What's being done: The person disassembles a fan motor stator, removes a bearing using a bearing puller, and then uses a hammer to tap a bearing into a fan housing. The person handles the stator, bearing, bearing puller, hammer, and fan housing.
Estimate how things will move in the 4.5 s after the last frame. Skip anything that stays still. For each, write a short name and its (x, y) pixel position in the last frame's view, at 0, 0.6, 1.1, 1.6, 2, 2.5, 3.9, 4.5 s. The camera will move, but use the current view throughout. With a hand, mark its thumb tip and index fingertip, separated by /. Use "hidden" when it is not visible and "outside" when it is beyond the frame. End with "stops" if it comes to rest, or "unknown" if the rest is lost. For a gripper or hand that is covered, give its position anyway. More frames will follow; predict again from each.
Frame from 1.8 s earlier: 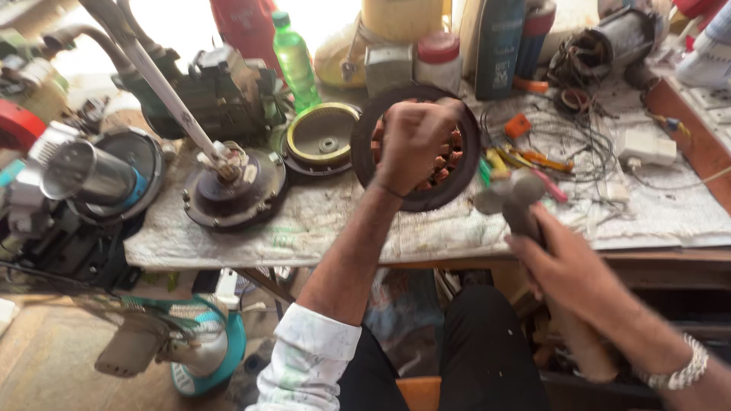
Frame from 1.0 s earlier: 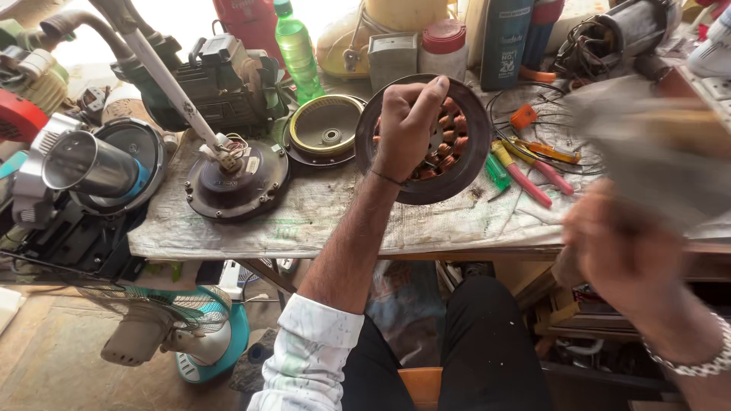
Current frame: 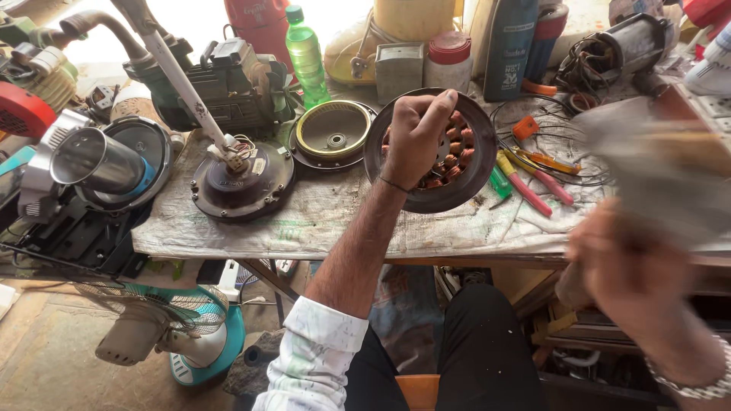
hammer with wooden handle: (634, 205) (555, 251) (566, 240) (565, 251) (642, 204) (566, 153) (576, 155) (576, 155)
copper-wound fan stator with shaft and bearing: (434, 148) (429, 145) (437, 150) (438, 155) (424, 146) (422, 153) (413, 191) (409, 183)
dark maroon fan housing cover: (431, 151) (425, 147) (434, 153) (434, 159) (451, 139) stops
left hand: (450, 94)/(448, 129) (443, 99)/(447, 122) (448, 95)/(438, 139) (450, 100)/(438, 143) (395, 77)/(390, 120) (342, 99)/(354, 138) (359, 152)/(363, 167) (411, 200)/(401, 160)
right hand: (593, 220)/(593, 229) (519, 226)/(529, 226) (536, 230)/(544, 239) (531, 236)/(542, 244) (609, 216)/(607, 222) (543, 149)/(560, 130) (436, 212)/(441, 178) (418, 200)/(425, 187)

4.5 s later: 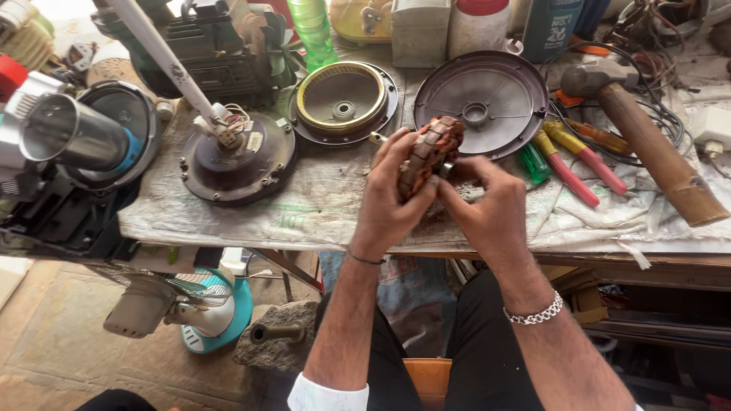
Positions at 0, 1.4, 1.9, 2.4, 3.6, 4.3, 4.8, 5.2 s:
copper-wound fan stator with shaft and bearing: (428, 158) (406, 154) (423, 158) (416, 147) (425, 154) stops
left hand: (431, 180)/(419, 130) (392, 171)/(388, 126) (402, 163)/(382, 119) (387, 157)/(371, 114) (406, 166)/(391, 130) (401, 163)/(388, 130) stops
right hand: (439, 179)/(448, 162) (409, 175)/(430, 161) (412, 174)/(441, 154) (397, 160)/(428, 142) (427, 175)/(447, 152) (429, 181)/(438, 149) (423, 178)/(436, 149) (421, 179)/(436, 151)

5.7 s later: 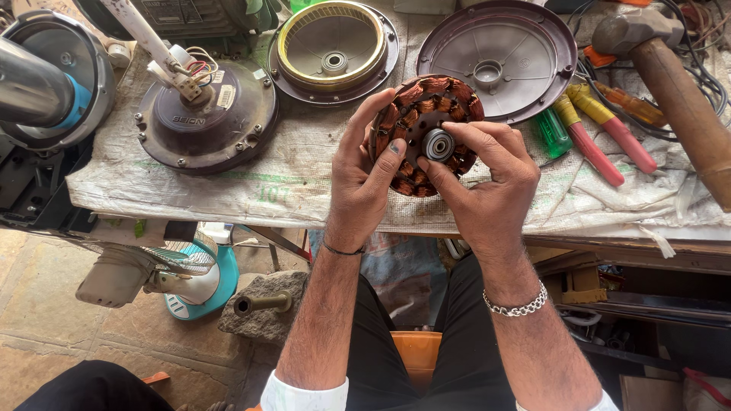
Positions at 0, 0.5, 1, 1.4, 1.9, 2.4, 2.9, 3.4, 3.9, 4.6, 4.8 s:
copper-wound fan stator with shaft and bearing: (427, 136) (428, 136) (432, 139) (427, 137) (423, 137) (423, 141) (423, 140) (421, 140) (422, 141) (458, 162) (487, 171)
left hand: (401, 144)/(387, 97) (402, 146)/(388, 97) (405, 147)/(393, 99) (400, 147)/(386, 98) (394, 145)/(379, 96) (397, 147)/(383, 100) (399, 147)/(384, 97) (397, 148)/(385, 98) (396, 147)/(384, 99) (460, 195)/(424, 122) (466, 210)/(481, 142)
right hand: (424, 162)/(444, 128) (428, 160)/(446, 129) (447, 161)/(472, 177) (522, 142)/(486, 169) (524, 146)/(483, 161) (501, 153)/(469, 151) (514, 152)/(461, 153) (515, 149)/(472, 168) (496, 149)/(483, 166) (471, 183)/(488, 158) (490, 205)/(512, 180)

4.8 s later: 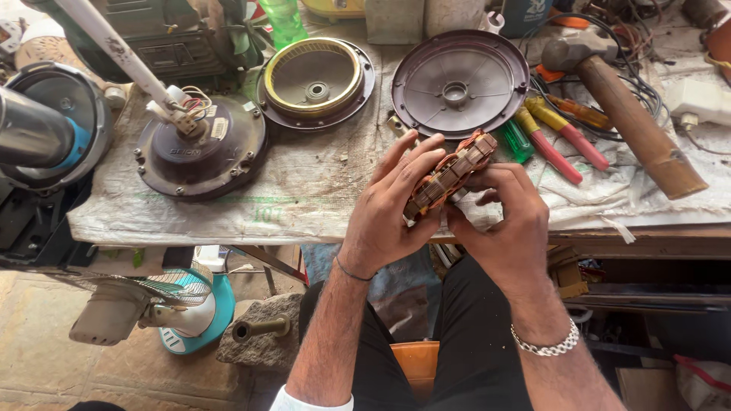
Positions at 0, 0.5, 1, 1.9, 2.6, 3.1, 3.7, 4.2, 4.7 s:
copper-wound fan stator with shaft and bearing: (449, 177) (451, 179) (447, 176) (420, 163) (428, 173) (424, 167) (424, 200) (447, 187) (446, 184)
wooden tool drawer: hidden hidden hidden hidden hidden hidden (632, 306) (644, 320) (656, 366)
left hand: (436, 213)/(440, 152) (429, 209)/(420, 148) (424, 211)/(417, 164) (402, 190)/(394, 150) (393, 191)/(395, 160) (395, 188)/(395, 157) (427, 202)/(418, 198) (430, 209)/(424, 196) (430, 206)/(432, 188)
right hand: (455, 206)/(472, 183) (448, 210)/(475, 184) (449, 196)/(469, 181) (458, 182)/(457, 169) (425, 226)/(435, 188) (410, 242)/(441, 204) (655, 307)/(623, 302) (624, 293)/(609, 299) (633, 362)/(618, 378)

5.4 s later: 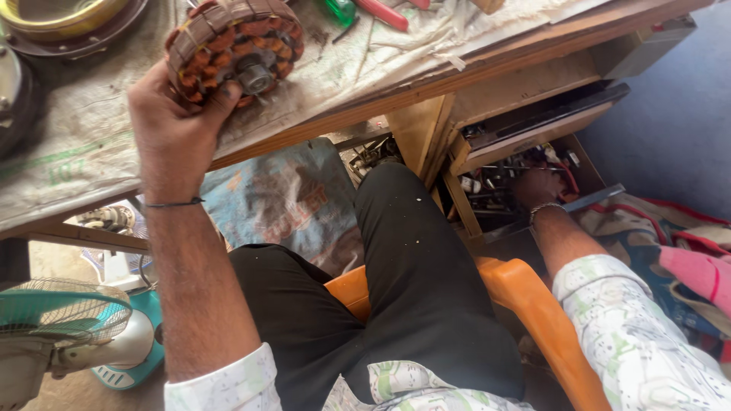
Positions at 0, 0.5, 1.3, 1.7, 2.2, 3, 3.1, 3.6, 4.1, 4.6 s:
copper-wound fan stator with shaft and bearing: (234, 50) (235, 44) (195, 33) (158, 6) stops
metal bearing puller: hidden hidden outside outside (228, 41) (229, 49) stops
left hand: (238, 88)/(224, 57) (239, 80)/(223, 56) (185, 61)/(139, 30) (171, 43)/(149, 24) (130, 20)/outside (129, 33)/outside (130, 33)/outside (132, 33)/outside (132, 31)/outside (128, 32)/outside
right hand: (511, 183)/(534, 172) (520, 169)/(547, 145) (447, 24)/outside (290, 28)/outside (290, 88)/(325, 25) outside/(317, 36) outside/(301, 37) outside/(323, 86) (377, 18)/(336, 40) outside/(315, 75)

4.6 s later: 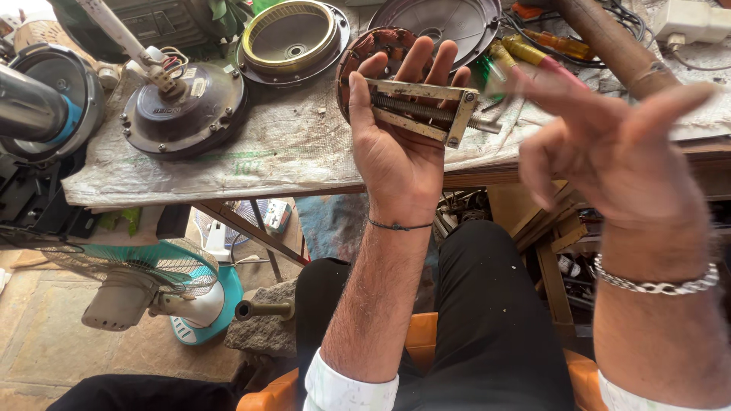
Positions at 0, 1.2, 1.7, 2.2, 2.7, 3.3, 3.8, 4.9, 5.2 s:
copper-wound fan stator with shaft and bearing: (382, 70) (382, 70) (382, 70) (382, 70) (382, 70) (382, 70) (382, 70) (384, 85) (376, 87)
metal bearing puller: (426, 112) (426, 106) (425, 108) (426, 111) (429, 111) (429, 111) (448, 111) (429, 104) (430, 92)
left hand: (351, 86)/(384, 61) (350, 80)/(381, 54) (349, 84)/(380, 54) (351, 85)/(381, 59) (353, 87)/(383, 67) (356, 87)/(383, 62) (379, 88)/(412, 70) (411, 117)/(398, 117) (414, 114)/(399, 60)
right hand: (631, 105)/(483, 142) (617, 115)/(493, 150) (603, 111)/(495, 125) (615, 104)/(505, 97) (637, 113)/(517, 102) (657, 127)/(507, 113) (459, 181)/(483, 72) (440, 134)/(453, 79) (437, 127)/(436, 60)

